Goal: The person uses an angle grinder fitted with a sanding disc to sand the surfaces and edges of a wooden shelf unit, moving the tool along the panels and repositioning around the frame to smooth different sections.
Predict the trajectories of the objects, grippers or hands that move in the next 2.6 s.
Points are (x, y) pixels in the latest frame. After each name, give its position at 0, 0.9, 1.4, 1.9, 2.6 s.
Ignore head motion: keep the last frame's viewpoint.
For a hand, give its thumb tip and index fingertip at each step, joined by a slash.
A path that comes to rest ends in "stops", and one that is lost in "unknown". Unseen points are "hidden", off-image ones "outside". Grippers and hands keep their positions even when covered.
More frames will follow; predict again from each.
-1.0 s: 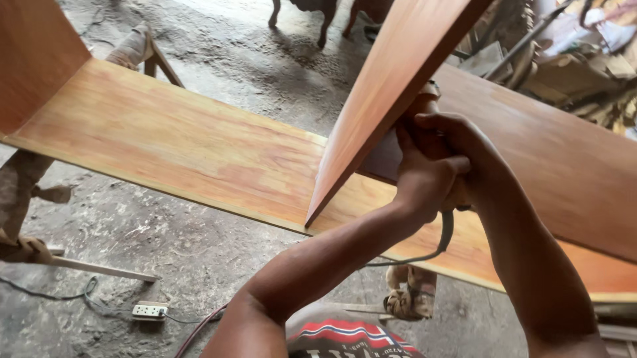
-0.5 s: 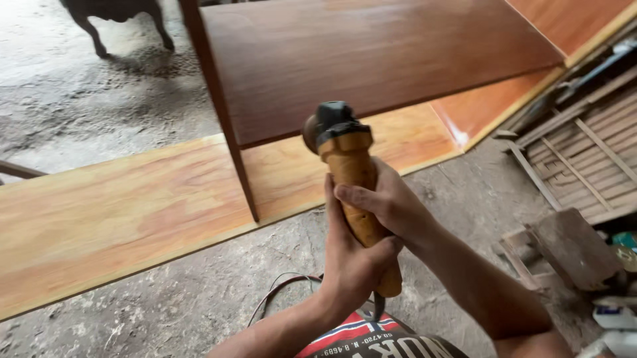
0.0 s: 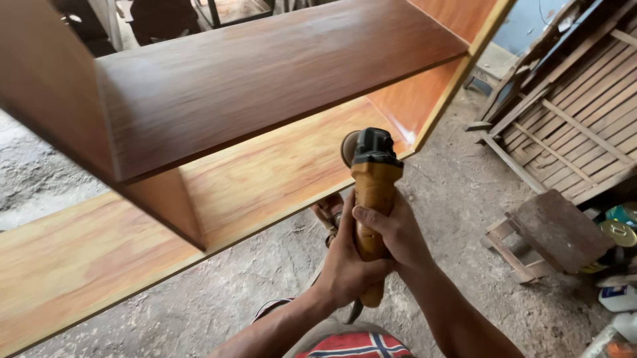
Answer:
yellow corded angle grinder: (373, 199) (391, 40) (385, 1) outside (391, 8)
left hand: (395, 262)/(358, 183) (403, 74)/(382, 30) (391, 16)/(380, 4) (386, 9)/outside (394, 22)/(386, 15)
right hand: (360, 208)/(363, 185) (386, 40)/(375, 44) outside/(371, 9) outside/(366, 2) (383, 3)/(379, 16)

